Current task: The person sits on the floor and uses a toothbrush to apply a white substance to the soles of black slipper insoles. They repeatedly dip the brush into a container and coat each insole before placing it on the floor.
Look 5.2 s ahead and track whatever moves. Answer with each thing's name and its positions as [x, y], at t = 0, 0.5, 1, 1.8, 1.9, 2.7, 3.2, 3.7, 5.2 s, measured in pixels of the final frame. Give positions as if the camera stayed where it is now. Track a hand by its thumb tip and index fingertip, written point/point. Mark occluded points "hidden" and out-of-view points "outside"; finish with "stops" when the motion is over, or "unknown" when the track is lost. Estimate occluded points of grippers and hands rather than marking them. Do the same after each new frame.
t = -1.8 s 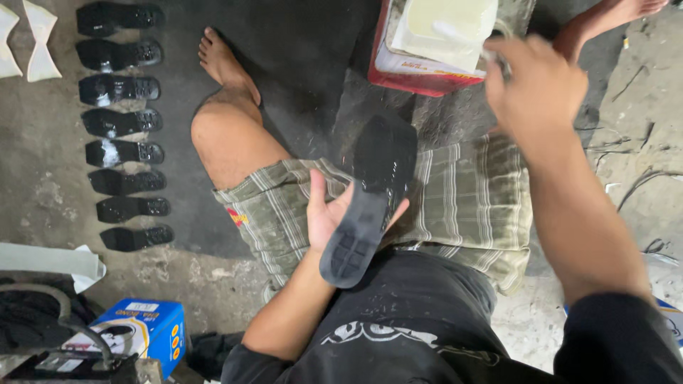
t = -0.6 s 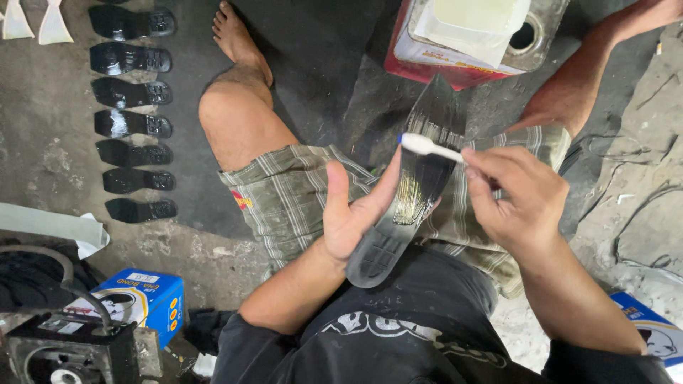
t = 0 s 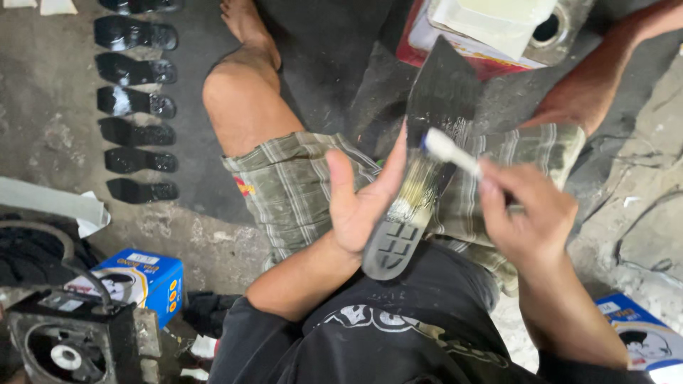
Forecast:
white toothbrush with blue tip: [475, 167] [470, 166] outside [437, 153] [440, 150] [472, 199] [442, 222] [524, 63] hidden
black slipper sole: [422, 165] [388, 159] [393, 149] [411, 91] [416, 96] [418, 107] [377, 71] [145, 87] [151, 212]
left hand: [318, 152]/[422, 122] [286, 139]/[397, 114] [296, 144]/[386, 125] [302, 136]/[392, 89] [306, 144]/[395, 93] [291, 127]/[403, 92] [232, 135]/[348, 56] [49, 176]/[83, 118] [276, 154]/[290, 150]
right hand: [479, 185]/[478, 174] [480, 177]/[482, 170] [558, 1]/outside [447, 166]/[446, 151] [450, 165]/[450, 151] [479, 195]/[470, 181] [454, 218]/[456, 206] [456, 67]/[454, 59] [311, 73]/[305, 59]

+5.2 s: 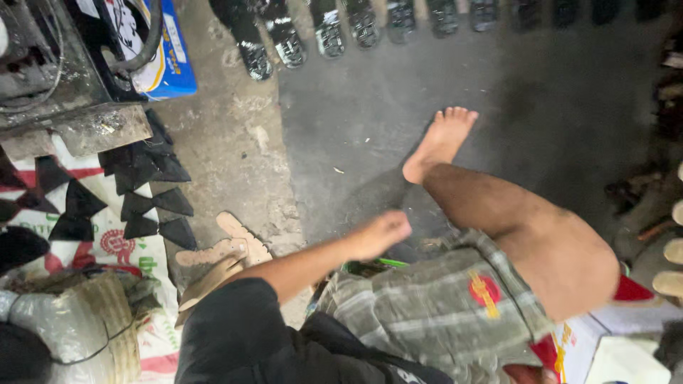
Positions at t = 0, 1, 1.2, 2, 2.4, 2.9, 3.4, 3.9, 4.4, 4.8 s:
white toothbrush with blue tip: hidden [676, 330] outside [600, 383] outside outside outside outside outside outside
left hand: [409, 226]/[408, 224] outside/[581, 363] outside/[593, 352] outside [507, 346]/[528, 367] [525, 381]/outside [503, 360]/outside [487, 333]/outside [514, 360]/outside [501, 334]/outside
right hand: [516, 268]/[522, 253] [624, 335]/[674, 347] [651, 371]/outside outside outside outside outside outside outside outside

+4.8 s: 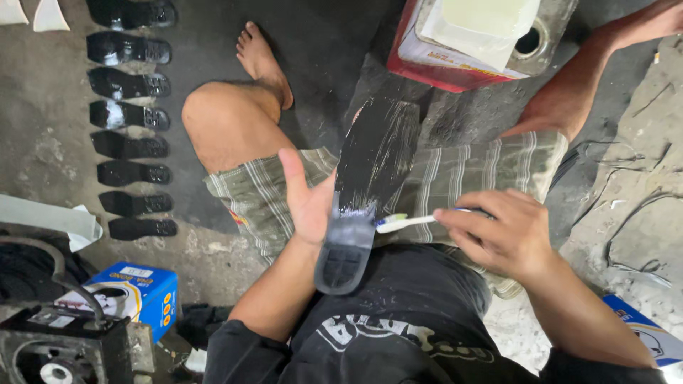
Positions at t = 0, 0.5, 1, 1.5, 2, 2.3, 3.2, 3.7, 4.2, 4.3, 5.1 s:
white toothbrush with blue tip: [429, 219] [507, 9] [420, 176] [427, 149] [409, 215] [416, 202] [526, 13] [534, 93] [420, 188] [414, 213] [443, 171]
black slipper sole: [363, 194] [370, 202] [373, 159] [395, 168] [382, 151] [390, 160] [383, 172] [375, 123] [401, 115] [401, 115] [409, 121]
left hand: [281, 155]/[379, 149] [306, 174]/[374, 163] [272, 147]/[361, 107] [276, 161]/[378, 115] [262, 166]/[363, 106] [264, 161]/[369, 116] [309, 166]/[377, 155] [277, 157]/[355, 111] [283, 174]/[375, 109] [282, 172]/[375, 111] [273, 163]/[380, 116]
right hand: [456, 211]/[451, 205] [522, 25]/[527, 16] [443, 167]/[443, 150] [438, 165]/[435, 156] [426, 207]/[420, 198] [434, 199]/[430, 190] [537, 32]/[542, 29] [541, 106]/[543, 95] [431, 193]/[430, 183] [431, 208]/[428, 199] [464, 183]/[461, 171]

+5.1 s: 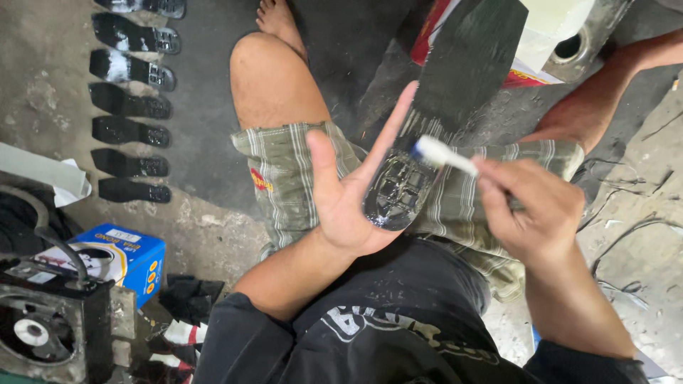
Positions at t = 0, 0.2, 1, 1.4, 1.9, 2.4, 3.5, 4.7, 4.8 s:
white toothbrush with blue tip: [470, 166] [459, 194] hidden hidden hidden hidden hidden hidden hidden
black slipper sole: [443, 109] [422, 95] [166, 10] [184, 178] [134, 215] stops
left hand: [301, 133]/[417, 99] [280, 137]/[398, 89] [128, 86]/[142, 51] [140, 187]/[161, 192] [110, 242]/[140, 245] [266, 139]/[262, 135] [114, 161]/[111, 187] [163, 175]/[139, 201] [196, 161]/[179, 169]
right hand: [489, 182]/[489, 168] [469, 194]/[471, 186] [241, 50]/outside [236, 56]/[210, 3] [215, 53]/[197, 8] [253, 52]/[260, 20] [237, 47]/[228, 46] [232, 65]/[241, 56] [344, 74]/[356, 61]

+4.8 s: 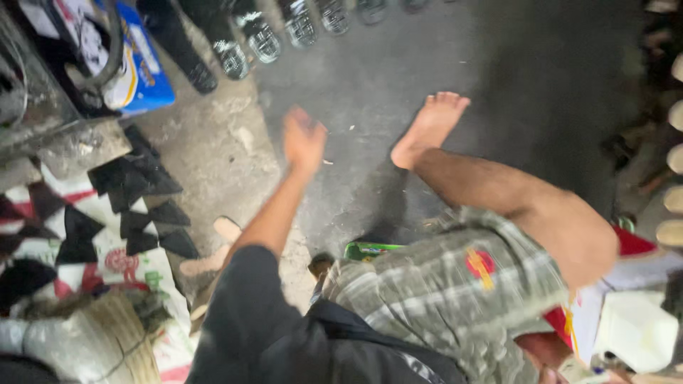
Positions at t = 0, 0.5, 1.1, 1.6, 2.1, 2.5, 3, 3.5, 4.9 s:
white toothbrush with blue tip: hidden [484, 346] [495, 361] [492, 364] outside [624, 357] outside outside outside
black slipper sole: hidden [642, 304] [642, 304] outside [554, 383] [433, 343] [462, 354] [455, 361] [475, 368]
left hand: [322, 118]/[298, 101] outside [662, 321]/outside [682, 346]/outside outside [497, 360]/[497, 358] [521, 337]/[539, 354] [498, 326]/outside [525, 327]/outside
right hand: [503, 232]/[514, 231] [475, 348]/[472, 345] [483, 362]/[481, 354] [480, 365]/[477, 356] outside [616, 373]/[617, 369] outside outside outside

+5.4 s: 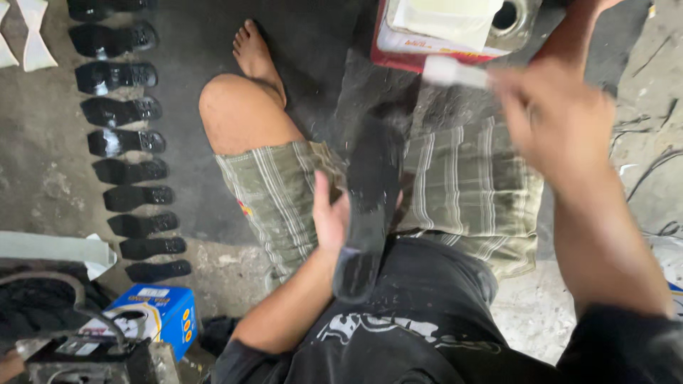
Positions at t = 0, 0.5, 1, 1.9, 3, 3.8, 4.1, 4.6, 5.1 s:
white toothbrush with blue tip: [482, 79] [525, 35] [417, 189] [425, 207] outside [419, 179] [420, 191] [432, 202] [440, 173]
black slipper sole: [368, 208] [358, 184] [369, 160] [384, 149] [383, 171] [378, 101] [387, 103] [404, 112] [378, 102]
left hand: [312, 170]/[383, 162] [276, 164]/[361, 134] [273, 157]/[372, 122] [283, 172]/[376, 109] [302, 167]/[378, 149] [281, 158]/[367, 97] [284, 160]/[376, 97] [297, 143]/[391, 108] [258, 157]/[363, 95]
right hand: [506, 97]/[500, 91] [541, 47]/[544, 35] [432, 186]/[427, 177] [439, 204]/[432, 191] outside [433, 180]/[427, 167] [440, 187]/[435, 178] [458, 194]/[443, 188] [450, 175]/[450, 169]

